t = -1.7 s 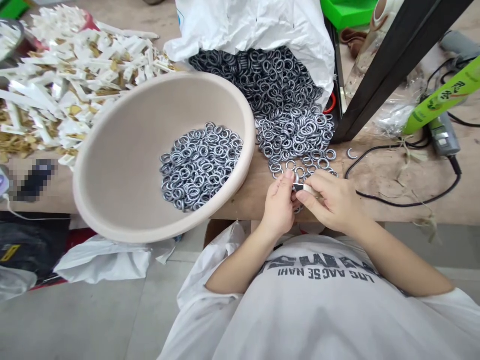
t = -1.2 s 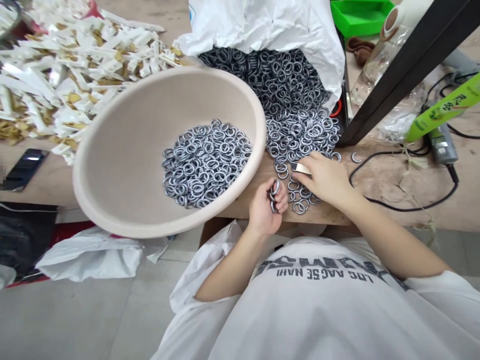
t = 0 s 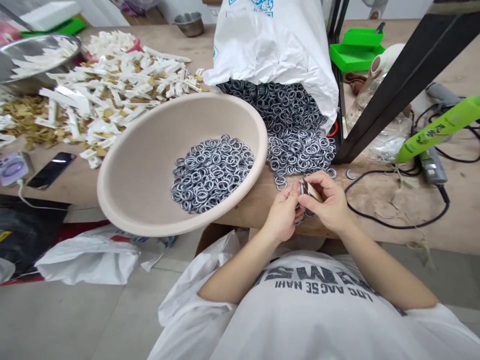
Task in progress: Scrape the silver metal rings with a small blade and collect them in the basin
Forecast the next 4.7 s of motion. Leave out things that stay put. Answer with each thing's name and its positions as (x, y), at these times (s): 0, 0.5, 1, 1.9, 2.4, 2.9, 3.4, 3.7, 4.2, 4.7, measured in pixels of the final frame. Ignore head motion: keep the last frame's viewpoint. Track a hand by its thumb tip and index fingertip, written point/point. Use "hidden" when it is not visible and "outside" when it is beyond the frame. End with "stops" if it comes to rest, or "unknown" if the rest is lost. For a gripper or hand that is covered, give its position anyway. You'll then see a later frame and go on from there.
small blade with cream handle: (312, 191) (300, 195) (311, 181) (312, 186) (308, 195) (280, 178) (276, 183) (305, 185) (307, 193) (295, 202)
handful of silver rings: (299, 200) (290, 199) (281, 203) (294, 206) (298, 205) hidden hidden hidden hidden hidden
silver metal ring: hidden hidden hidden hidden hidden hidden hidden (294, 182) (294, 191) (288, 193)
left hand: (300, 180)/(301, 197) (290, 176)/(291, 195) (284, 188)/(287, 206) (302, 185)/(300, 201) (304, 183)/(300, 198) (208, 173)/(218, 156) (253, 208)/(262, 204) (278, 196)/(288, 201) (294, 191)/(296, 204) (289, 189)/(289, 204)
right hand: (299, 193)/(299, 183) (295, 200)/(301, 203) (304, 181)/(309, 180) (300, 189)/(299, 184) (306, 200)/(314, 211) (279, 182)/(281, 177) (283, 181)/(283, 182) (289, 188)/(288, 188) (294, 197)/(293, 188) (291, 207)/(300, 212)

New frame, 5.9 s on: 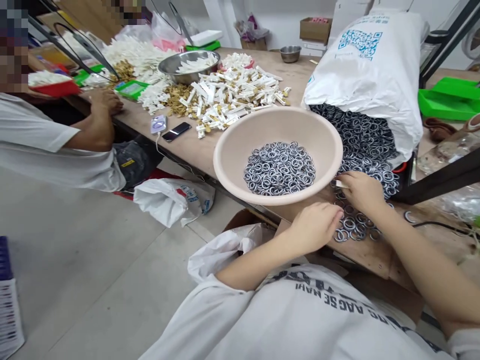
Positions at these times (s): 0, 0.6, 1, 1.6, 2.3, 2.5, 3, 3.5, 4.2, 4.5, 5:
small blade with cream handle: (340, 184) (359, 206) (372, 209) (368, 207) (349, 212) (348, 214) (331, 188) (365, 213) (356, 218) (357, 196) (349, 201)
silver metal ring: hidden (347, 199) (351, 207) (349, 205) (347, 204) (348, 205) (330, 210) hidden hidden hidden hidden
left hand: (341, 215)/(344, 214) (348, 196)/(346, 207) (351, 200)/(355, 214) (356, 199)/(355, 215) (349, 193)/(341, 209) (351, 197)/(343, 212) (331, 204)/(334, 208) (351, 202)/(344, 216) (355, 205)/(343, 218) (349, 220)/(344, 236) (331, 196)/(336, 207)
right hand: (342, 183)/(336, 181) (345, 203)/(346, 193) (355, 204)/(349, 197) (356, 204)/(356, 203) (346, 216)/(351, 226) (347, 214)/(355, 226) (331, 190)/(332, 185) (349, 212)/(347, 207) (350, 220)/(356, 229) (349, 196)/(349, 201) (344, 200)/(338, 198)

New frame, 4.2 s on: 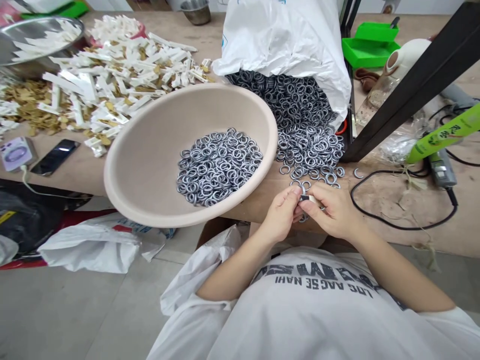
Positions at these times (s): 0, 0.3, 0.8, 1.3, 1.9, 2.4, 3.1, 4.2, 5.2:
small blade with cream handle: (307, 199) (307, 173) (300, 181) (326, 193) (322, 187) (308, 196) (296, 202) (327, 171) (318, 200)
handful of silver rings: hidden hidden (278, 201) (304, 207) (300, 212) hidden hidden hidden hidden
silver metal ring: hidden hidden (289, 175) (310, 188) (308, 188) (304, 190) (291, 195) (249, 154) hidden
left hand: (302, 187)/(297, 203) (299, 205)/(300, 222) (278, 183)/(289, 191) (308, 180)/(308, 191) (308, 182)/(307, 195) (304, 183)/(300, 198) (287, 187)/(287, 204) (238, 159)/(253, 160) (312, 183)/(310, 199)
right hand: (301, 205)/(311, 210) (299, 176)/(302, 179) (295, 182)/(289, 181) (306, 195)/(311, 187) (306, 191)/(305, 184) (304, 198)/(310, 206) (288, 208)/(302, 214) (311, 169)/(313, 172) (312, 206)/(323, 212)

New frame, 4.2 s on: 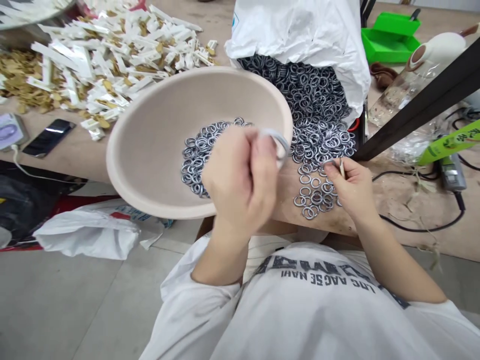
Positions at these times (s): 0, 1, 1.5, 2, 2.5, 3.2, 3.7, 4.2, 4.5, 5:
small blade with cream handle: (342, 169) (333, 198) (329, 174) (324, 177) (319, 196) (306, 165) (338, 180) (336, 184) (332, 185) (341, 180)
silver metal ring: hidden hidden hidden hidden hidden hidden (320, 181) (322, 186) (329, 195) (318, 192)
left hand: (265, 151)/(276, 153) (328, 180)/(323, 196) (320, 191)/(314, 210) (299, 178)/(304, 177) (312, 177)/(306, 197) (289, 180)/(292, 179) (324, 185)/(323, 198) (325, 180)/(319, 193) (330, 186)/(328, 194) (317, 180)/(314, 201)
right hand: (326, 165)/(326, 169) (327, 204)/(336, 210) (316, 176)/(324, 188) (307, 178)/(309, 183) (317, 199)/(325, 210) (307, 167)/(308, 170) (328, 176)/(323, 181) (325, 181)/(324, 179) (324, 191)/(317, 184) (332, 185)/(330, 195)

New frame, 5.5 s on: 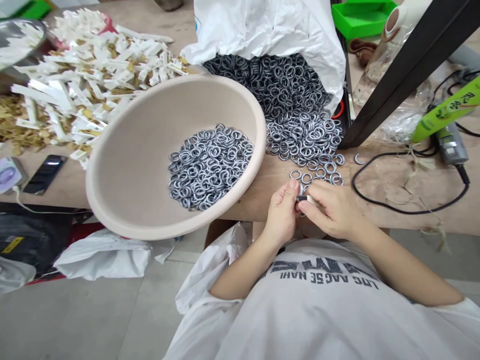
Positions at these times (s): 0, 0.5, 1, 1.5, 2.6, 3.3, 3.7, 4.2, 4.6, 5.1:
small blade with cream handle: (305, 198) (298, 169) (315, 182) (316, 185) (314, 188) (299, 179) (308, 174) (316, 178) (309, 196) (305, 172)
handful of silver rings: hidden hidden hidden hidden (293, 198) (268, 207) (281, 202) (298, 202) (298, 203) (271, 202)
silver metal ring: (300, 190) (275, 190) hidden hidden hidden hidden hidden hidden hidden hidden
silver metal ring: hidden hidden hidden hidden hidden hidden (293, 181) (302, 191) (300, 192) (274, 196)
left hand: (297, 179)/(296, 200) (271, 180)/(274, 185) (294, 177)/(298, 192) (302, 182)/(300, 199) (291, 178)/(295, 193) (266, 185)/(271, 200) (283, 184)/(284, 185) (300, 183)/(299, 199) (300, 183)/(297, 198) (272, 184)/(269, 199)
right hand: (301, 202)/(315, 209) (298, 172)/(301, 175) (303, 181)/(307, 178) (309, 189)/(324, 200) (307, 195)/(314, 201) (295, 184)/(300, 176) (291, 178)/(299, 178) (305, 179)/(306, 183) (300, 204)/(315, 211) (304, 176)/(308, 173)

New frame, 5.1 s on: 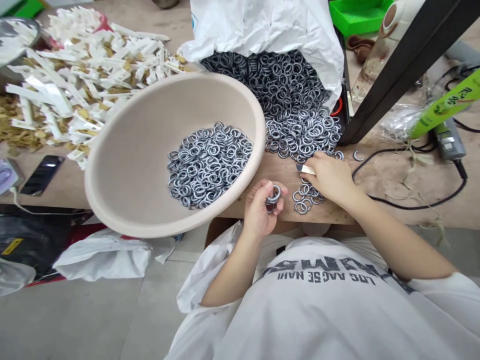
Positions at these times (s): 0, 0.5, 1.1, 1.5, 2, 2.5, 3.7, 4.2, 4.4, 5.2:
small blade with cream handle: (305, 169) (312, 163) (319, 171) (317, 167) (312, 187) (306, 167) (303, 165) (325, 178) (321, 172) (326, 157)
handful of silver rings: (271, 199) (277, 196) (292, 193) (301, 200) (300, 205) (272, 191) hidden (290, 182) (292, 185) (293, 196)
silver metal ring: hidden (301, 169) (301, 176) (306, 185) (305, 191) hidden hidden hidden hidden hidden
silver metal ring: hidden hidden hidden hidden hidden hidden (291, 170) (302, 175) (306, 177) (309, 194)
left hand: (272, 181)/(269, 195) (283, 176)/(281, 181) (299, 176)/(297, 183) (309, 180)/(302, 191) (309, 188)/(301, 201) (273, 181)/(278, 177) unknown
right hand: (303, 174)/(307, 170) (301, 169)/(306, 168) (302, 179)/(303, 171) (304, 172)/(308, 173) (309, 188)/(320, 198) (304, 172)/(308, 170) (293, 167)/(296, 168) (305, 181)/(304, 173) (308, 173)/(305, 174) (315, 160)/(324, 172)

